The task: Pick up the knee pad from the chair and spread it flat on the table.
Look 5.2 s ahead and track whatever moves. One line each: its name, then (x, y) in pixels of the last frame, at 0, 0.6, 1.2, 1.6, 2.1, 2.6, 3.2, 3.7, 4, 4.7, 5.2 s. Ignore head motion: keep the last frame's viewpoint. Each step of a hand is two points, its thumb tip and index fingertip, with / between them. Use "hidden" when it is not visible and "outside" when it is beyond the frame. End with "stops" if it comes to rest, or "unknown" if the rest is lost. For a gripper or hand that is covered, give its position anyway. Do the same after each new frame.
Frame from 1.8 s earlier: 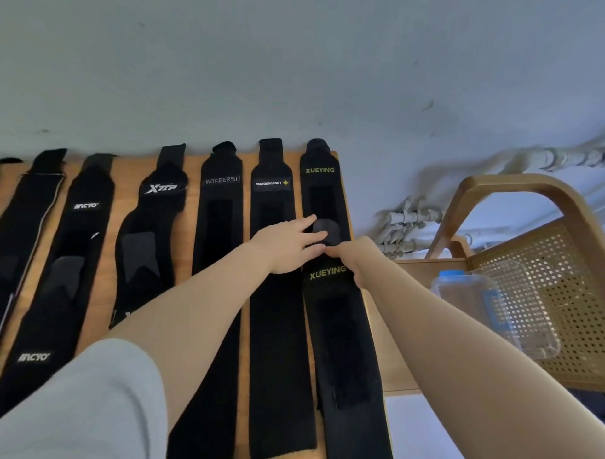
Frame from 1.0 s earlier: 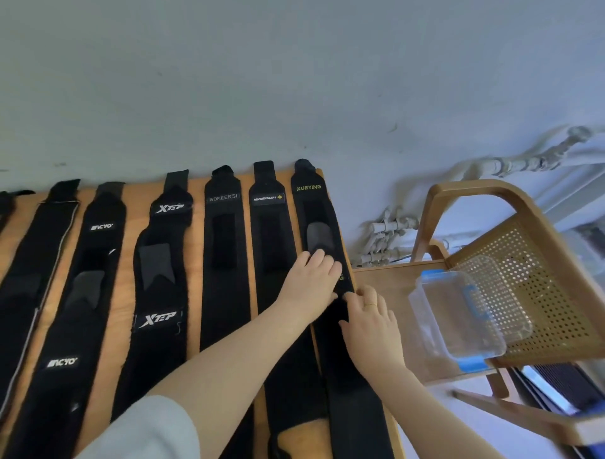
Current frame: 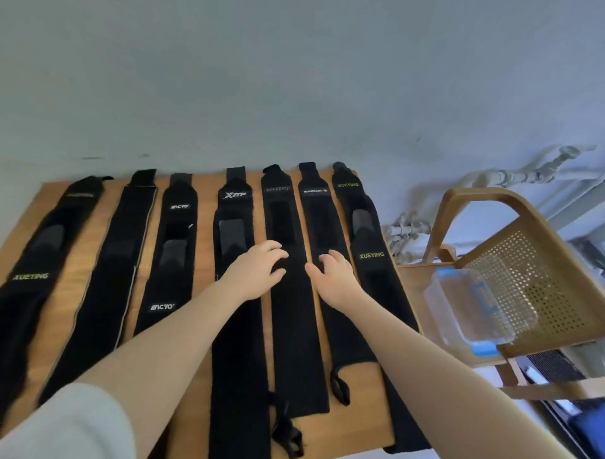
black knee wrap with white label and yellow emblem: (331, 265) (331, 260) (340, 232) (341, 285) (326, 416) (313, 354) (303, 322) (303, 322) (305, 341) stops
left hand: (286, 267)/(289, 248) (286, 270)/(280, 219) (286, 268)/(276, 218) (318, 271)/(319, 250) (291, 438)/(298, 341) (271, 280)/(283, 258) (279, 272)/(278, 226) (281, 241)/(285, 233) (277, 249)/(280, 233) (261, 393)/(276, 368) (292, 412)/(302, 378)
right hand: (308, 260)/(321, 251) (319, 213)/(329, 202) (336, 192)/(328, 178) (340, 250)/(328, 219) (331, 266)/(319, 278) (317, 232)/(312, 233) (292, 228)/(293, 232) (286, 230)/(288, 226) (271, 282)/(290, 251) (267, 416)/(307, 389) (300, 405)/(306, 380)

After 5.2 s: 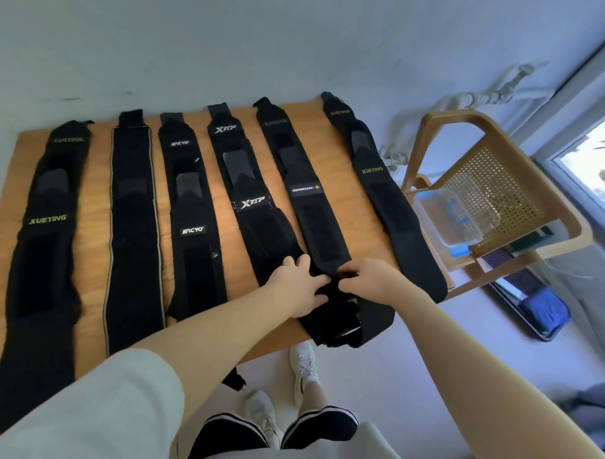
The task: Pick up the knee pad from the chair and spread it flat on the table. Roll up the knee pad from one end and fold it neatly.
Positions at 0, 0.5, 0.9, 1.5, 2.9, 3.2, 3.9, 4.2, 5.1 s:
joined pair of black XUEYING knee wraps: (43, 265) (43, 265) (43, 265) (43, 265) (43, 265) (108, 275) (132, 235) (126, 250) (86, 251)
black XTEP knee wrap: (272, 246) (261, 254) (265, 258) stops
left hand: (329, 291)/(331, 269) (303, 290)/(313, 257) (292, 279)/(268, 218) (326, 233)/(312, 188) (11, 307)/(2, 264) (6, 303)/(19, 266) (43, 199)/(73, 210) (50, 227)/(23, 205) outside/(13, 421)
right hand: (338, 280)/(335, 268) (316, 290)/(333, 265) (302, 247)/(309, 218) (367, 204)/(378, 173) (60, 307)/(70, 280) (60, 298)/(74, 283) (38, 247)/(45, 220) (21, 289)/(45, 257) (59, 422)/(51, 398)

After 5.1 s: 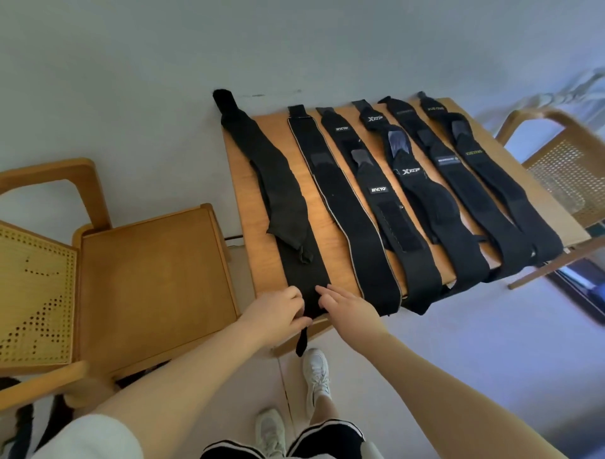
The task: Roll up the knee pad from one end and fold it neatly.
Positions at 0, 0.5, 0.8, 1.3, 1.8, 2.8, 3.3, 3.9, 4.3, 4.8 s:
joined pair of black XUEYING knee wraps: (284, 208) (286, 205) (287, 204) (286, 197) stops
left hand: (314, 315)/(303, 308) (301, 300)/(306, 296) (313, 306)/(306, 295) (302, 288)/(306, 281) (302, 326)/(297, 310) (300, 269)/(295, 261) (294, 291)/(287, 283) (299, 276)/(295, 271) (300, 270)/(295, 249) (304, 264)/(297, 253)
right hand: (329, 314)/(316, 299) (317, 299)/(311, 291) (328, 309)/(310, 294) (316, 289)/(318, 285) (317, 290)/(313, 284) (305, 267)/(305, 263) (303, 267)/(302, 258) (305, 270)/(296, 248) (325, 295)/(315, 275) (309, 263)/(304, 257)

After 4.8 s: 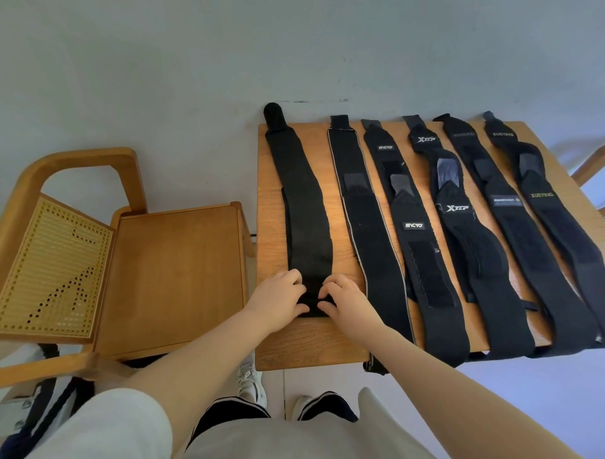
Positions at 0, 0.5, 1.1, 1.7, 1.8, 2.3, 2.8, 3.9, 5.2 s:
joined pair of black XUEYING knee wraps: (306, 222) (308, 226) (308, 227) (305, 220) (304, 224) (304, 235) (303, 236) (299, 223) (303, 212)
left hand: (313, 300)/(308, 284) (310, 301)/(306, 294) (312, 298)/(312, 285) (313, 298)/(311, 276) (310, 297)/(311, 275) (306, 295)/(309, 290) (305, 307)/(306, 284) (302, 269)/(300, 238) (293, 238)/(293, 218)
right hand: (318, 299)/(315, 290) (315, 296)/(313, 288) (317, 295)/(317, 288) (315, 296)/(310, 276) (316, 293)/(310, 275) (316, 318)/(316, 306) (316, 322)/(316, 302) (310, 260)/(309, 244) (307, 232)/(321, 223)

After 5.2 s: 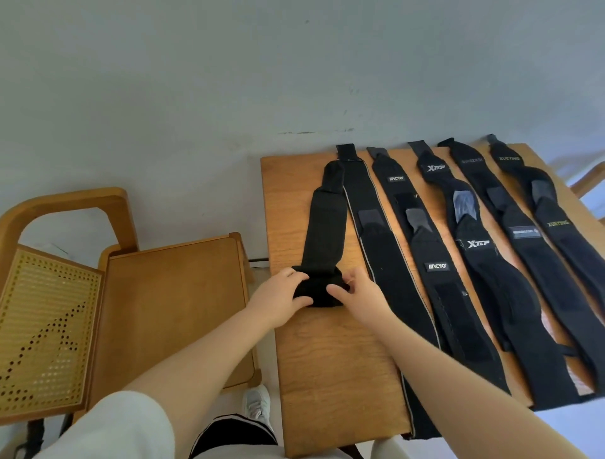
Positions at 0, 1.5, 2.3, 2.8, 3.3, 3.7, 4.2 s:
joined pair of black XUEYING knee wraps: (321, 260) (445, 232) (432, 254) (419, 270) (418, 272) (408, 293) (410, 300)
left hand: (313, 293)/(310, 267) (445, 179)/(401, 91) (430, 252)/(409, 235) (412, 264)/(395, 236) (408, 266)/(389, 235) (401, 282)/(382, 248) (397, 293)/(379, 271)
right hand: (328, 285)/(341, 269) (473, 160)/(449, 164) (446, 286)/(444, 258) (433, 292)/(430, 272) (441, 294)/(423, 274) (431, 322)/(409, 297) (414, 325)/(407, 313)

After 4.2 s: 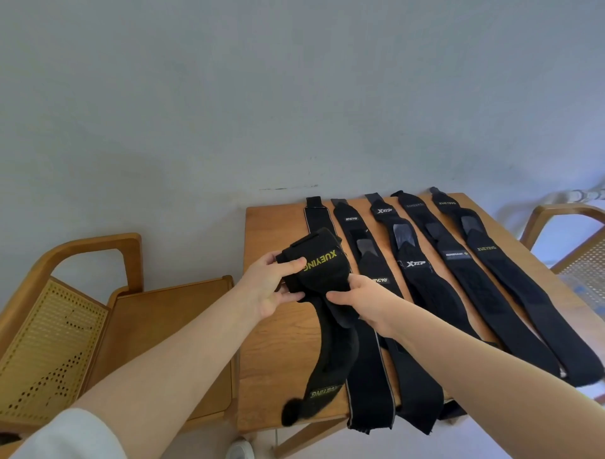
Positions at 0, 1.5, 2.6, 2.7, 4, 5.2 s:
joined pair of black XUEYING knee wraps: (320, 274) (242, 243) (264, 208) (264, 205) (262, 219) (262, 222)
left hand: (307, 265)/(298, 254) (231, 235)/(239, 230) (259, 189)/(268, 181) (261, 186)/(271, 182) (252, 205)/(260, 199) (254, 207)/(265, 201)
right hand: (326, 294)/(323, 287) (234, 264)/(241, 265) (278, 213)/(280, 208) (277, 210)/(278, 202) (270, 224)/(275, 224) (259, 240)/(261, 238)

